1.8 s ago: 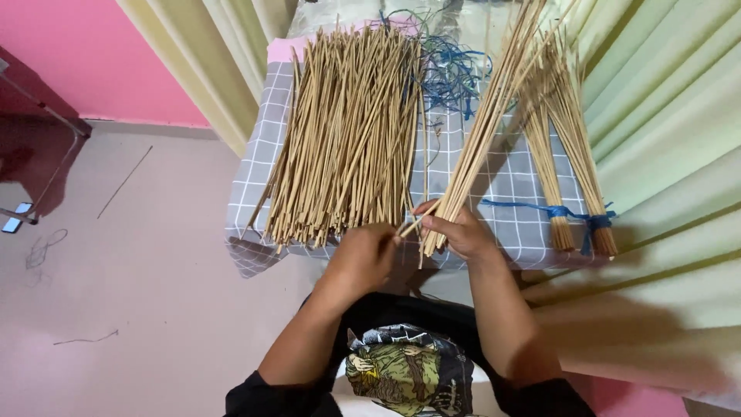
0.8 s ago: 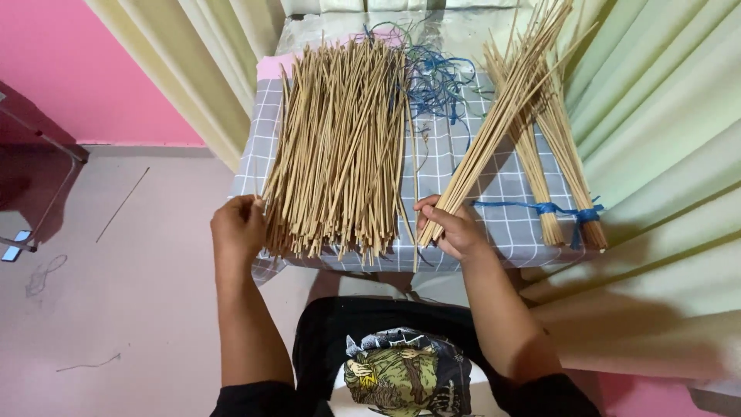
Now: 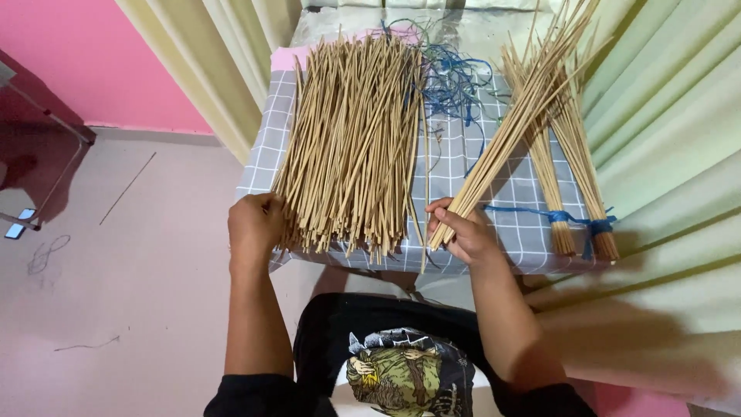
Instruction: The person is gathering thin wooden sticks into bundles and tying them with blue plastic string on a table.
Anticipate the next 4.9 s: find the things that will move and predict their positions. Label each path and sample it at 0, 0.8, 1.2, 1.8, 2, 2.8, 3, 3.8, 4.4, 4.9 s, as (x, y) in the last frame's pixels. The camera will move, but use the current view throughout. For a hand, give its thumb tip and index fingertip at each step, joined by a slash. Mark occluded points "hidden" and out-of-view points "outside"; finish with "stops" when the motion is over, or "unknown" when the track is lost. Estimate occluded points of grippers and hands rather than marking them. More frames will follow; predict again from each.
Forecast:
bunch of thin wooden sticks: (512, 130) (503, 136) (485, 139) (500, 136) (501, 134) (516, 141) (517, 133) (498, 140) (490, 143) (497, 140)
left hand: (276, 205)/(281, 209) (428, 240)/(430, 228) (403, 233)/(405, 228) (266, 212)/(269, 211) (261, 207)/(254, 201) (277, 185)/(279, 183) (265, 198)/(268, 204) (431, 242)/(432, 236) (427, 245)/(430, 224) (295, 192)/(296, 189)

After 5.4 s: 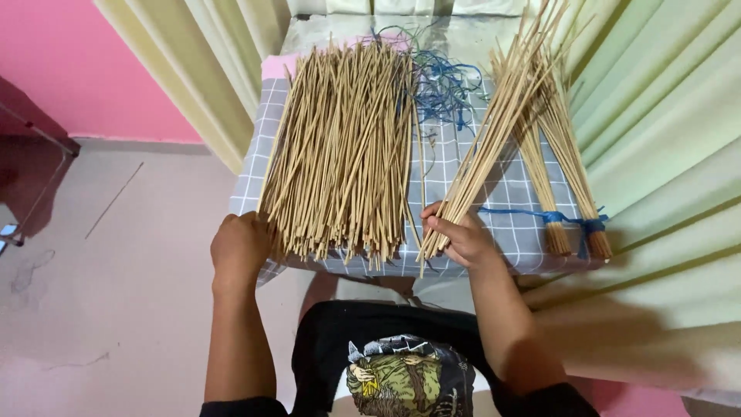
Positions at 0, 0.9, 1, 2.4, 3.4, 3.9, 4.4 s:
bunch of thin wooden sticks: (493, 132) (499, 138) (494, 134) (491, 143) (496, 142) (498, 147) (510, 148)
left hand: (258, 227)/(255, 227) (419, 254)/(418, 248) (416, 254)/(413, 253) (259, 213)/(257, 214) (280, 164)/(269, 161) (333, 192)/(323, 181) (428, 242)/(427, 241)

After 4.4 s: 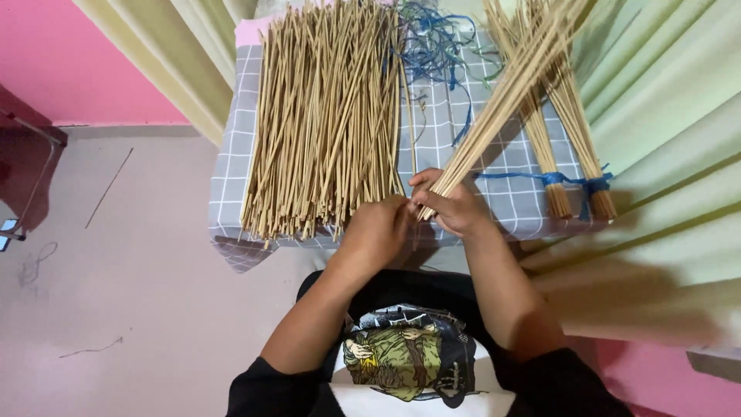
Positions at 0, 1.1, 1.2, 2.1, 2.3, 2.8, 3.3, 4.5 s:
bunch of thin wooden sticks: (500, 107) (481, 100) (482, 99) (484, 109) (483, 104) (482, 105) (480, 108) (491, 111)
left hand: (414, 215)/(413, 213) (237, 190)/(239, 197) (233, 185)/(228, 182) (247, 168)/(248, 167) (239, 187)/(243, 189) (238, 195)/(232, 190) (423, 223)/(417, 221) (273, 174)/(276, 174)
right hand: (414, 194)/(412, 180) (415, 191)/(408, 176) (415, 190)/(410, 173) (418, 190)/(413, 180) (417, 190)/(413, 180) (416, 190)/(412, 181) (411, 189)/(410, 189) (422, 182)/(413, 184)

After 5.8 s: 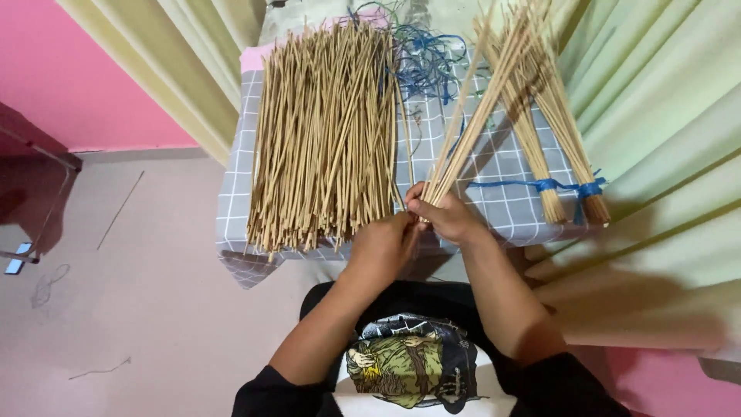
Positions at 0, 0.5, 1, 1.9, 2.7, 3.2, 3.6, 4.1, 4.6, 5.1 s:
bunch of thin wooden sticks: (476, 116) (480, 123) (481, 126) (475, 116) (471, 99) (469, 101) (470, 104) (467, 91) (460, 93) (454, 96)
left hand: (422, 232)/(413, 229) (321, 187)/(319, 190) (395, 211)/(390, 212) (402, 239)/(401, 233) (369, 216)/(369, 214) (273, 207)/(272, 207) (412, 234)/(405, 222) (346, 215)/(344, 214) (286, 215)/(284, 216) (426, 230)/(417, 225)
right hand: (408, 202)/(405, 200) (419, 193)/(411, 189) (415, 192)/(410, 190) (414, 204)/(400, 196) (417, 199)/(402, 188) (418, 196)/(404, 188) (412, 200)/(402, 194) (424, 188)/(409, 183) (426, 185)/(408, 183) (425, 183)/(399, 187)

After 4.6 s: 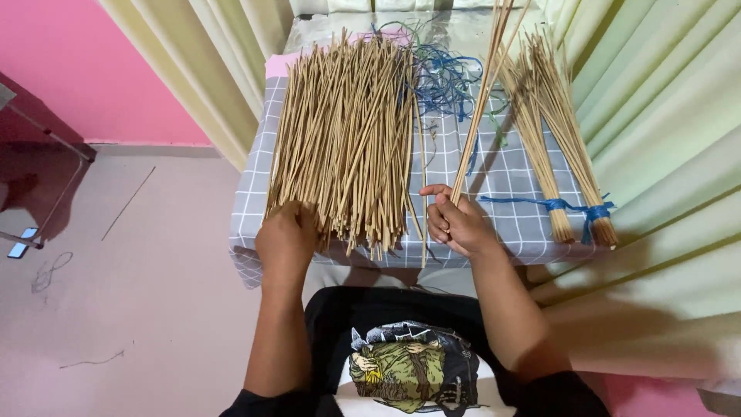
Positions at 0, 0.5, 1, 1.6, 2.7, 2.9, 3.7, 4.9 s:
bunch of thin wooden sticks: (479, 109) (474, 111) (452, 125) (470, 123) (471, 109) (485, 117) (474, 114) (471, 147)
left hand: (303, 213)/(301, 214) (440, 236)/(431, 231) (444, 231)/(439, 228) (306, 201)/(302, 200) (441, 227)/(438, 225) (426, 224)/(427, 220) (308, 200)/(308, 199) (428, 227)/(425, 227)
right hand: (441, 194)/(423, 191) (441, 192)/(414, 194) (437, 200)/(410, 194) (444, 189)/(422, 196) (444, 197)/(415, 197) (444, 189)/(421, 190) (445, 191)/(421, 194) (437, 201)/(416, 210)

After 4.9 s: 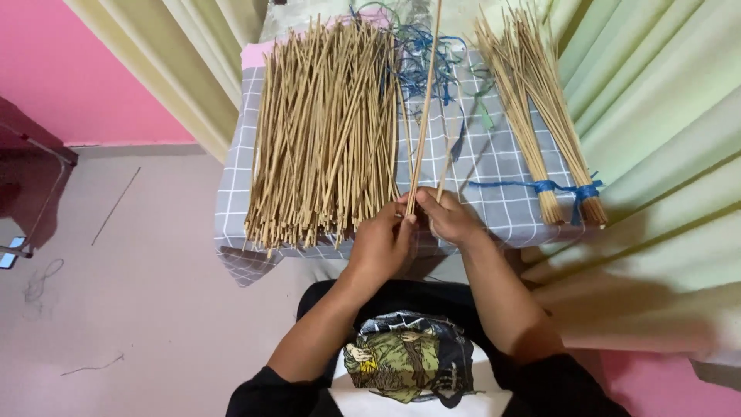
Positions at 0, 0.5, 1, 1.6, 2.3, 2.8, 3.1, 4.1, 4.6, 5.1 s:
bunch of thin wooden sticks: (452, 133) (457, 106) (481, 102) (488, 117) (485, 103) (485, 112) (492, 121) (493, 100) (481, 114) (442, 115)
single thin wooden stick: (425, 114) (399, 96) (380, 103) hidden hidden hidden hidden hidden hidden hidden
single thin wooden stick: hidden hidden (401, 87) (422, 101) (418, 95) (423, 92) (414, 98) (422, 90) hidden hidden
left hand: (411, 218)/(408, 219) (405, 220)/(399, 216) (406, 214)/(399, 213) (313, 190)/(317, 189) (335, 205)/(331, 204) (440, 207)/(434, 204) (428, 203)/(427, 202) (427, 202)/(415, 201) (389, 179)/(390, 179) (264, 177)/(261, 179)
right hand: (420, 190)/(400, 201) (416, 186)/(407, 195) (425, 179)/(416, 181) (427, 180)/(414, 179) (425, 180)/(410, 180) (432, 179)/(409, 174) (429, 181)/(408, 176) (430, 178)/(410, 171) (426, 191)/(421, 160) (422, 179)/(419, 154)

